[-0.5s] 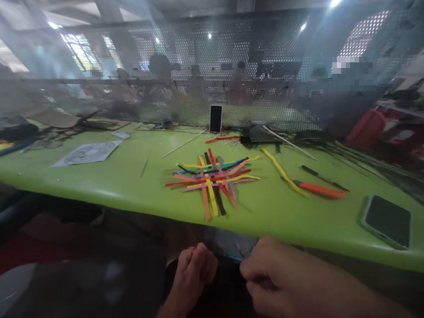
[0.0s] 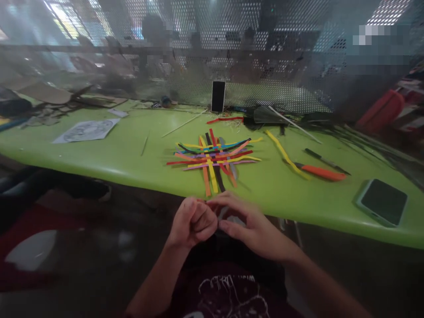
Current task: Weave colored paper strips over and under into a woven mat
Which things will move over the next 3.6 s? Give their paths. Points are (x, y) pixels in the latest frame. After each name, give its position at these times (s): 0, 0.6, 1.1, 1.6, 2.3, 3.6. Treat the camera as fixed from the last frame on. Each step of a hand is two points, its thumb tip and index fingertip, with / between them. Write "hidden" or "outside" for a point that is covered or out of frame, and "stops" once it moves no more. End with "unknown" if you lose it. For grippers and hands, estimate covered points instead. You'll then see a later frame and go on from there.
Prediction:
long red paper strip: hidden (208, 209) (217, 224) (240, 235) (250, 217) (259, 246)
left hand: (195, 197)/(188, 221) (213, 204)/(206, 227) (170, 233)/(165, 249) (191, 224)/(194, 219) (198, 229)/(201, 208) (216, 286)/(205, 279)
right hand: (217, 223)/(206, 207) (221, 207)/(216, 200) (262, 213)/(262, 220) (296, 202)/(295, 202) (340, 185)/(339, 180) (349, 204)/(350, 201)

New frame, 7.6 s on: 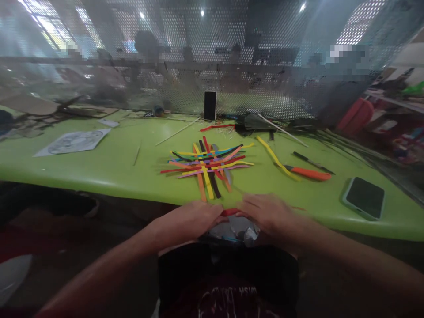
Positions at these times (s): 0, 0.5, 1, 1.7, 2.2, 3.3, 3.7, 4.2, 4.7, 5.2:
long red paper strip: (231, 212) (229, 208) (231, 212) (232, 192) (234, 157) (245, 146) (244, 146) (249, 145) (251, 146) (252, 141)
left hand: (224, 216)/(214, 223) (216, 212)/(214, 217) (215, 213)/(214, 221) (208, 202)/(201, 207) (207, 163)/(204, 163) (238, 144)/(227, 149) (234, 146)/(225, 149) (234, 143)/(225, 148) (231, 144)/(210, 143) (219, 122)/(204, 132)
right hand: (246, 216)/(241, 216) (242, 209)/(237, 212) (241, 212)/(236, 214) (235, 189)/(240, 194) (231, 159)/(235, 160) (244, 144)/(251, 149) (244, 146)/(250, 149) (245, 145)/(252, 146) (246, 146)/(251, 149) (248, 142)/(247, 140)

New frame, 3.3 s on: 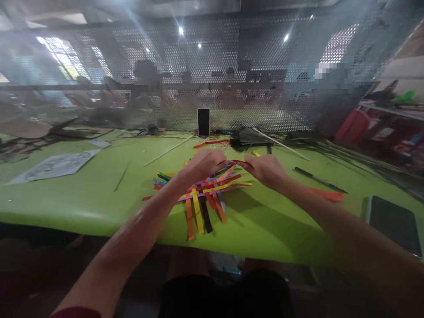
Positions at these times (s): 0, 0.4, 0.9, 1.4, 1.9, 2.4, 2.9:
long red paper strip: (240, 163) (238, 163) (243, 162) (246, 163) (245, 158) (232, 161) (248, 190)
left hand: (232, 162)/(220, 166) (227, 164)/(218, 167) (227, 160)/(218, 166) (222, 163)/(199, 162) (205, 139)/(192, 151) (212, 143)/(204, 151) (213, 187)/(209, 187)
right hand: (238, 161)/(246, 165) (239, 163)/(245, 166) (239, 162)/(247, 161) (240, 164)/(247, 166) (242, 159)/(242, 156) (241, 171)/(229, 162) (254, 196)/(250, 197)

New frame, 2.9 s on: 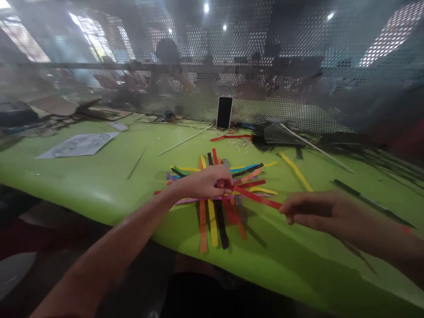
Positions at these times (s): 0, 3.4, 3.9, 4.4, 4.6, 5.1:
long red paper strip: (278, 206) hidden (280, 220) (272, 218) (273, 220) (274, 224)
left hand: (232, 192)/(228, 191) (227, 192)/(232, 202) (233, 191)/(234, 199) (231, 187)/(234, 191) (230, 190)/(235, 196) (225, 191)/(241, 202)

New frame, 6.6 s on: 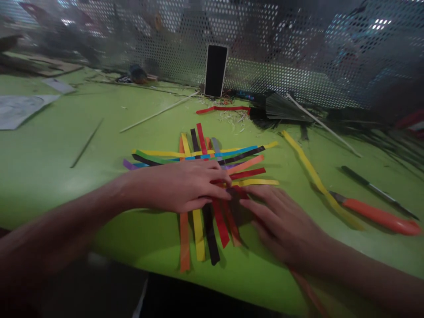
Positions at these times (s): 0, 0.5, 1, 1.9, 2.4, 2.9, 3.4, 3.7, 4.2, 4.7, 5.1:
right hand: (258, 215)/(241, 202) (253, 217)/(240, 206) (254, 216)/(240, 205) (263, 219)/(246, 199) (258, 216)/(247, 200) (279, 223)/(251, 206) (282, 229)/(251, 208) (267, 222)/(246, 203) (263, 218)/(243, 202) (257, 215)/(245, 207) (248, 211)/(241, 207)

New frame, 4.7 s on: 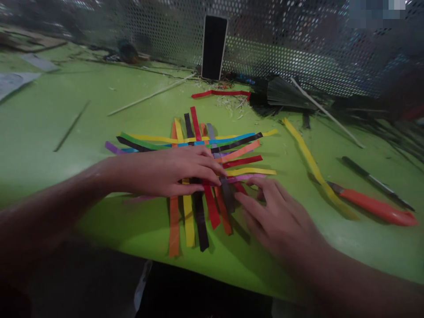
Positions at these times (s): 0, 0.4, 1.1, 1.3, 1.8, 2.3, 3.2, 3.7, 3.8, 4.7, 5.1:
long red paper strip: (272, 233) (269, 235) (273, 234) (271, 233) (267, 233) (266, 231) (266, 235) (271, 238) (270, 240) (261, 228) (257, 232)
left hand: (204, 188)/(224, 188) (208, 184)/(226, 189) (208, 186)/(227, 185) (207, 186)/(226, 188) (209, 187)/(227, 185) (213, 177)/(229, 180) (218, 182)/(233, 176) (219, 183)/(234, 177) (218, 183)/(233, 178) (218, 173)/(229, 171) (218, 178)/(229, 166)
right hand: (251, 204)/(239, 196) (242, 199)/(235, 196) (249, 198)/(234, 192) (244, 197)/(233, 190) (251, 205)/(237, 194) (246, 203)/(234, 192) (243, 196)/(234, 186) (241, 194)/(231, 186) (241, 192)/(232, 184) (239, 209)/(236, 200) (230, 213)/(230, 203)

